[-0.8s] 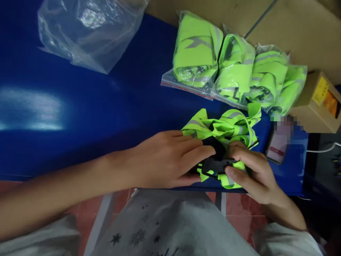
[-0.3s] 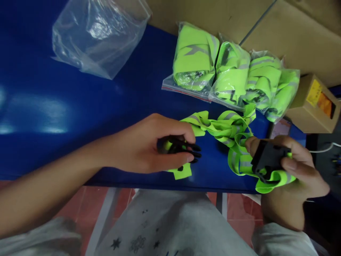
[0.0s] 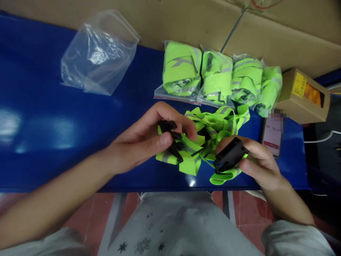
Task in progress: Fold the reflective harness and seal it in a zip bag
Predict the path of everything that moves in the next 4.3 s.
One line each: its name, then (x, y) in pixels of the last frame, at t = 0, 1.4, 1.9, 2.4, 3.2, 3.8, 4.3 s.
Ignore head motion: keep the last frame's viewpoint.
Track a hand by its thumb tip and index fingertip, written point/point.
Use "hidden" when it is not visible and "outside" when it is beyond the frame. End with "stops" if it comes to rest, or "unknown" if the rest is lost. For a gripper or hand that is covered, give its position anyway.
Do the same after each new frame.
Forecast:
neon green reflective harness: (213, 135) (199, 133) (193, 117) (190, 123) (194, 121) (176, 119) (175, 128)
left hand: (174, 138)/(179, 138) outside outside (1, 137)/outside (201, 139)/(202, 119) (178, 97)/(178, 89) (176, 73)/(166, 59)

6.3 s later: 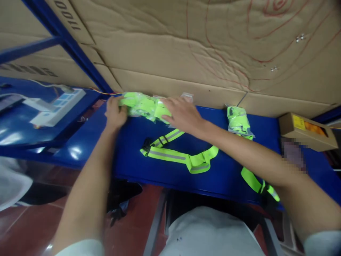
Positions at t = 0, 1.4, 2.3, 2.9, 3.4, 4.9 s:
neon green reflective harness: (205, 156) (207, 148) (203, 146) (205, 148) (206, 149) (237, 122)
bunch of bagged green harnesses: (145, 107) (163, 107) stops
right hand: (165, 115)/(163, 99) (244, 159)/(239, 146) (251, 146)/(245, 139) (260, 139)/(270, 129) (261, 136)/(271, 126) (254, 146)/(248, 136)

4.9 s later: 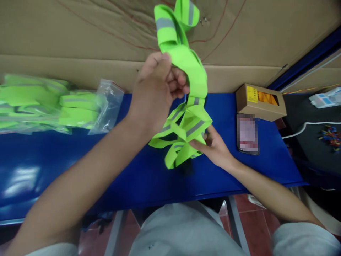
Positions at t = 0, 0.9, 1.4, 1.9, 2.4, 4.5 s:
neon green reflective harness: (189, 107) (183, 119) (162, 113) (155, 103) (168, 109) (155, 144)
left hand: (168, 58)/(175, 65) (153, 128)/(154, 125) (77, 95)/(101, 101) (123, 119)/(90, 88) (163, 155)/(168, 129) (153, 149)/(147, 121)
right hand: (187, 144)/(191, 127) (204, 127)/(210, 119) (190, 151)/(189, 120) (202, 127)/(210, 108) (202, 129)/(212, 105) (199, 123)/(198, 128)

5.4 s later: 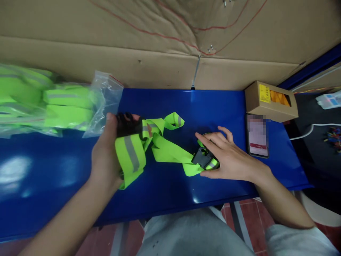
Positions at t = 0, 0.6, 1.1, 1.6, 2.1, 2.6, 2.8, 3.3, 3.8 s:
neon green reflective harness: (160, 142) (168, 148) (165, 142) (146, 140) (146, 140) (146, 138) (152, 149) (161, 147) (157, 127)
left hand: (111, 114)/(135, 122) (161, 149)/(142, 133) (148, 143)/(170, 127) (165, 150)/(177, 136) (166, 150)/(177, 137) (171, 156)/(182, 143) (183, 182)/(190, 175) (178, 193)/(182, 176) (136, 97)/(153, 80)
right hand: (200, 170)/(195, 134) (236, 118)/(222, 112) (217, 139)/(214, 117) (195, 163)/(189, 144) (195, 163)/(189, 142) (198, 166)/(191, 140) (203, 162)/(198, 135) (187, 142)/(185, 126) (188, 77)/(191, 79)

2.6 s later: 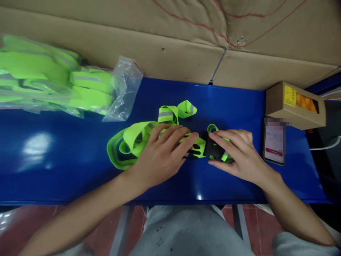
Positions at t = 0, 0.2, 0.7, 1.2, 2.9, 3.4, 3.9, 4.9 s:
neon green reflective harness: (163, 128) (166, 141) (178, 139) (174, 119) (171, 78) hidden hidden (178, 48)
left hand: (186, 149)/(198, 138) (194, 176)/(202, 171) (193, 186)/(198, 170) (162, 85)/(179, 69) unknown
right hand: (210, 163)/(209, 136) (216, 160)/(215, 132) (202, 138)/(201, 121) (214, 69)/(215, 72) unknown

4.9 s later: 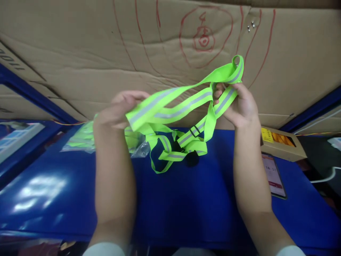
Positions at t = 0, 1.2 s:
neon green reflective harness: (184, 117) (187, 128)
right hand: (228, 80)/(214, 88) (222, 89)/(219, 89)

